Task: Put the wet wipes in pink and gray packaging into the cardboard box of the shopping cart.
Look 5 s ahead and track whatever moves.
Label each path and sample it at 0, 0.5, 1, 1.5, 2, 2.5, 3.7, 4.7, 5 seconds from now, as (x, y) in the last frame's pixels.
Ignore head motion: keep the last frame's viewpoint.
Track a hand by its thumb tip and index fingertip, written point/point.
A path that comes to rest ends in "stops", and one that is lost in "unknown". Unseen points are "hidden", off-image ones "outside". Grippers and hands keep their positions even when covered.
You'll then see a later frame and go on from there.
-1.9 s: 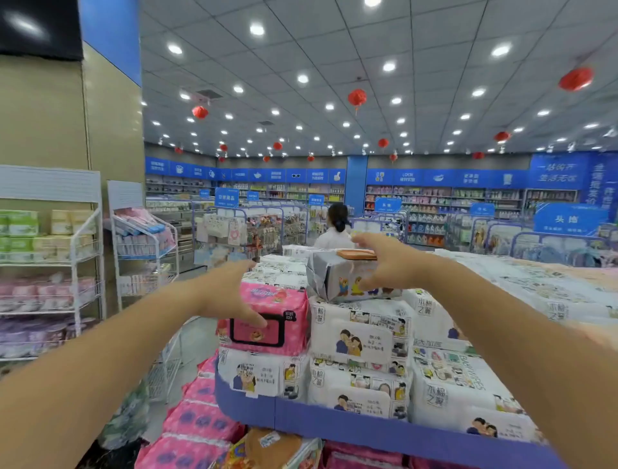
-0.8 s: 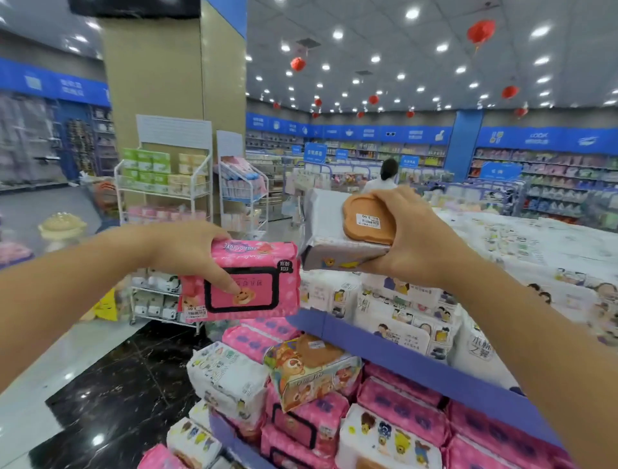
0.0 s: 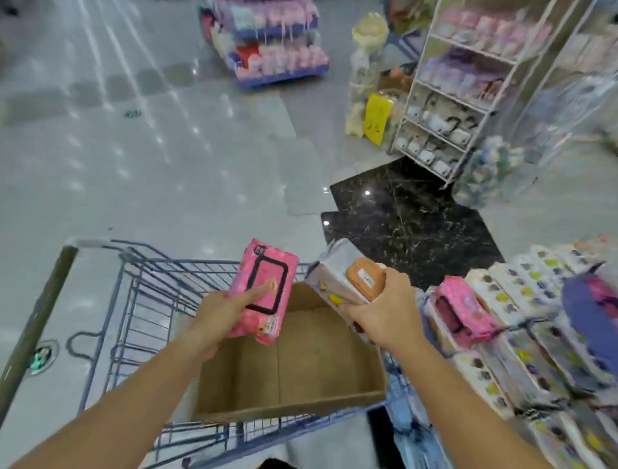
hot pink wipes pack with black-rimmed lid: (264, 289) (256, 331) (258, 331) (247, 329) (248, 321) stops
gray wipes pack with brown lid: (348, 281) (302, 331) (291, 325) (276, 329) stops
left hand: (270, 291)/(259, 300) (260, 328)/(254, 337) (258, 331)/(253, 338) (248, 328)/(240, 334) (265, 326)/(262, 318) (372, 283)/(370, 267) outside outside outside
right hand: (335, 306)/(363, 282) (287, 333)/(316, 326) (275, 331)/(304, 327) (270, 331)/(283, 325) (306, 316)/(325, 307) (406, 306)/(428, 295) outside outside outside

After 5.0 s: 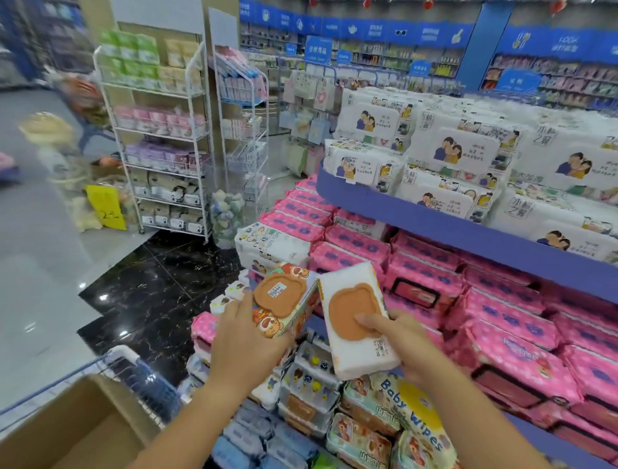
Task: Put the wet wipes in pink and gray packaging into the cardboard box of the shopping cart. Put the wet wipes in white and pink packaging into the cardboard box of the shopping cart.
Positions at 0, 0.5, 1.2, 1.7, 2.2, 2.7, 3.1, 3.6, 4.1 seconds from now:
colorful cartoon wipes pack with brown lid: (283, 299) (60, 414) outside outside stops
white wipes pack with brown lid: (355, 318) (152, 389) (92, 457) (115, 445) (114, 433) (112, 442) stops
left hand: (288, 331)/(265, 298) (64, 427)/outside outside outside outside outside (37, 461)/(29, 439) (172, 339)/(170, 304) (291, 266)/(286, 222)
right hand: (350, 320)/(355, 319) (140, 392)/(150, 388) (79, 460)/(96, 450) (108, 444)/(115, 440) (116, 448)/(138, 433) (79, 457)/(103, 440) (92, 425)/(113, 404) (216, 352)/(237, 334) (356, 288)/(371, 271)

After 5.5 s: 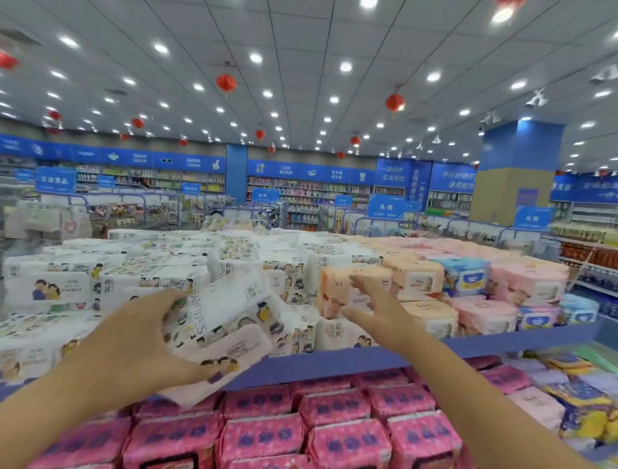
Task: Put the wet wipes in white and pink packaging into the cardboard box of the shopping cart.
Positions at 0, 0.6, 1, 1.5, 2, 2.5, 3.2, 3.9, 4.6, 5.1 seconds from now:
white wipes pack with family illustration: (222, 331) (268, 285) (166, 338) hidden hidden hidden hidden hidden hidden hidden
peach wipes pack with white lid: (352, 289) (351, 292) (305, 326) outside hidden hidden hidden hidden hidden hidden
left hand: (237, 387)/(215, 292) (287, 285)/(271, 291) (169, 351)/(162, 344) unknown
right hand: (339, 308)/(348, 276) (357, 311)/(358, 280) (291, 347)/(308, 325) unknown

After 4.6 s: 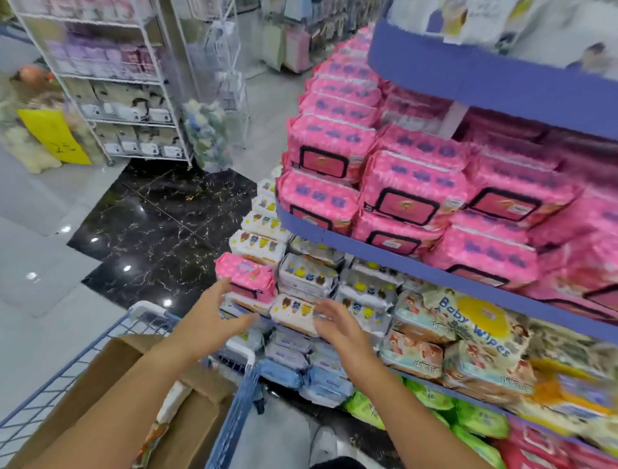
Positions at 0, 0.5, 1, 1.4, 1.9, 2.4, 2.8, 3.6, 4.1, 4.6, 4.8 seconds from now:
second hot pink wipes pack with black-rimmed lid: (246, 277) (253, 280) (300, 293) (347, 307) (407, 339) (377, 351) (216, 407) outside outside outside outside
yellow Baby Wipes pack: (478, 319) (478, 319) (478, 319) (467, 314) (486, 340) (461, 350) (321, 386) outside (178, 450) (190, 457) (188, 459)
left hand: (258, 313)/(233, 274) (248, 300)/(254, 268) unknown
right hand: (312, 317)/(317, 297) (337, 305)/(344, 292) (416, 321)/(432, 311) (465, 321)/(484, 307) (474, 323)/(476, 314) (453, 343)/(457, 341) (312, 388)/(315, 376) outside (160, 441)/(164, 461) (177, 463)/outside outside

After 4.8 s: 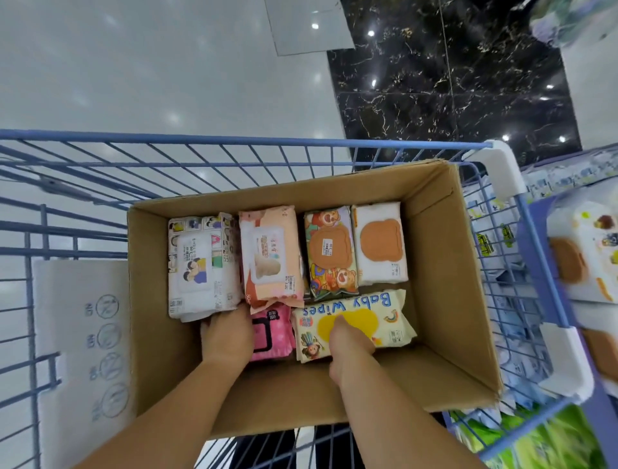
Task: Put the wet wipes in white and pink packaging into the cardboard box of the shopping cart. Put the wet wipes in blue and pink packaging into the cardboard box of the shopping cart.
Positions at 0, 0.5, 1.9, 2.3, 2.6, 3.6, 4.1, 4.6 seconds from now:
second hot pink wipes pack with black-rimmed lid: (263, 334) (257, 354) hidden hidden hidden hidden hidden hidden
left hand: (245, 320)/(247, 314) (265, 385)/(252, 334) unknown
right hand: (338, 321)/(342, 340) (357, 336)/(374, 322) unknown

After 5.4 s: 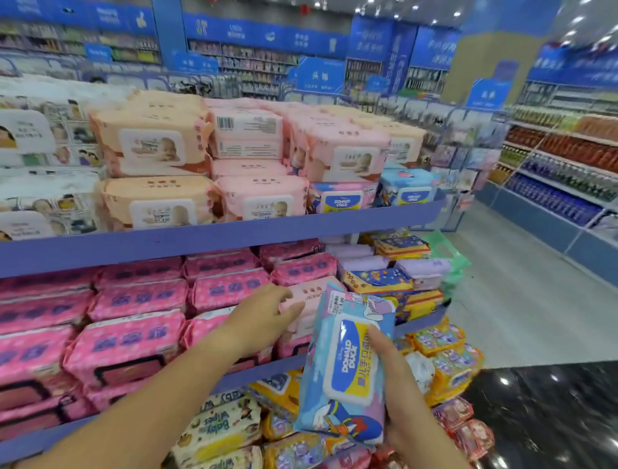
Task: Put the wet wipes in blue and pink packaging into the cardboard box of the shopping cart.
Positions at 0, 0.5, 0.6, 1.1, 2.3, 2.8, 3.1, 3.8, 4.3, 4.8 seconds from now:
blue Donald Duck wipes pack: (348, 363) (426, 338) (429, 333) (421, 319) outside hidden hidden hidden hidden hidden
pale pink wipes pack with white lid: (309, 305) (322, 303) (324, 303) (327, 268) hidden hidden hidden hidden hidden hidden
left hand: (306, 305)/(293, 299) (336, 317)/(311, 287) (337, 317)/(313, 287) (345, 274)/(311, 260) unknown
right hand: (366, 342)/(340, 329) (447, 319)/(410, 313) (451, 315)/(411, 310) (436, 299)/(412, 300) outside unknown

